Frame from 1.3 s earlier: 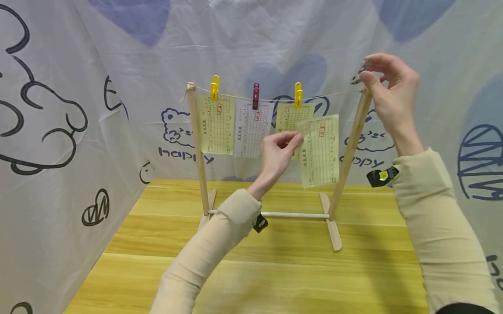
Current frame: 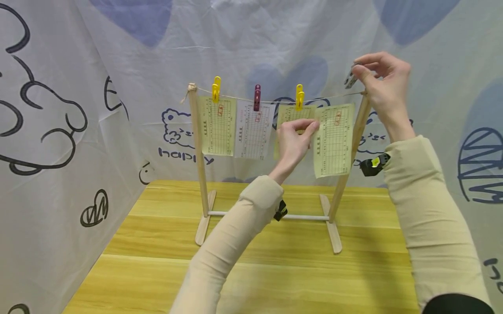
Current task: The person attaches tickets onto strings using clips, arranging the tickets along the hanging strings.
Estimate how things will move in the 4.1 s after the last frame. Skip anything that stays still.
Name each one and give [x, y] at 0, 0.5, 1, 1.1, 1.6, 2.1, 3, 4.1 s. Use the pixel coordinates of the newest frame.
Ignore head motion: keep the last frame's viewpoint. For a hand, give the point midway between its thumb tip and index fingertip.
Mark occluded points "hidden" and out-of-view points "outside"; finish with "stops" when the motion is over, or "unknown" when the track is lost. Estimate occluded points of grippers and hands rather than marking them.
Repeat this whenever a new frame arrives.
gray clip: [351, 78] [350, 82] [348, 85] [347, 85] [345, 88] [345, 91] [343, 95] [343, 96]
right hand: [345, 70] [343, 71] [340, 73] [340, 74] [337, 77] [336, 80] [334, 85] [333, 85]

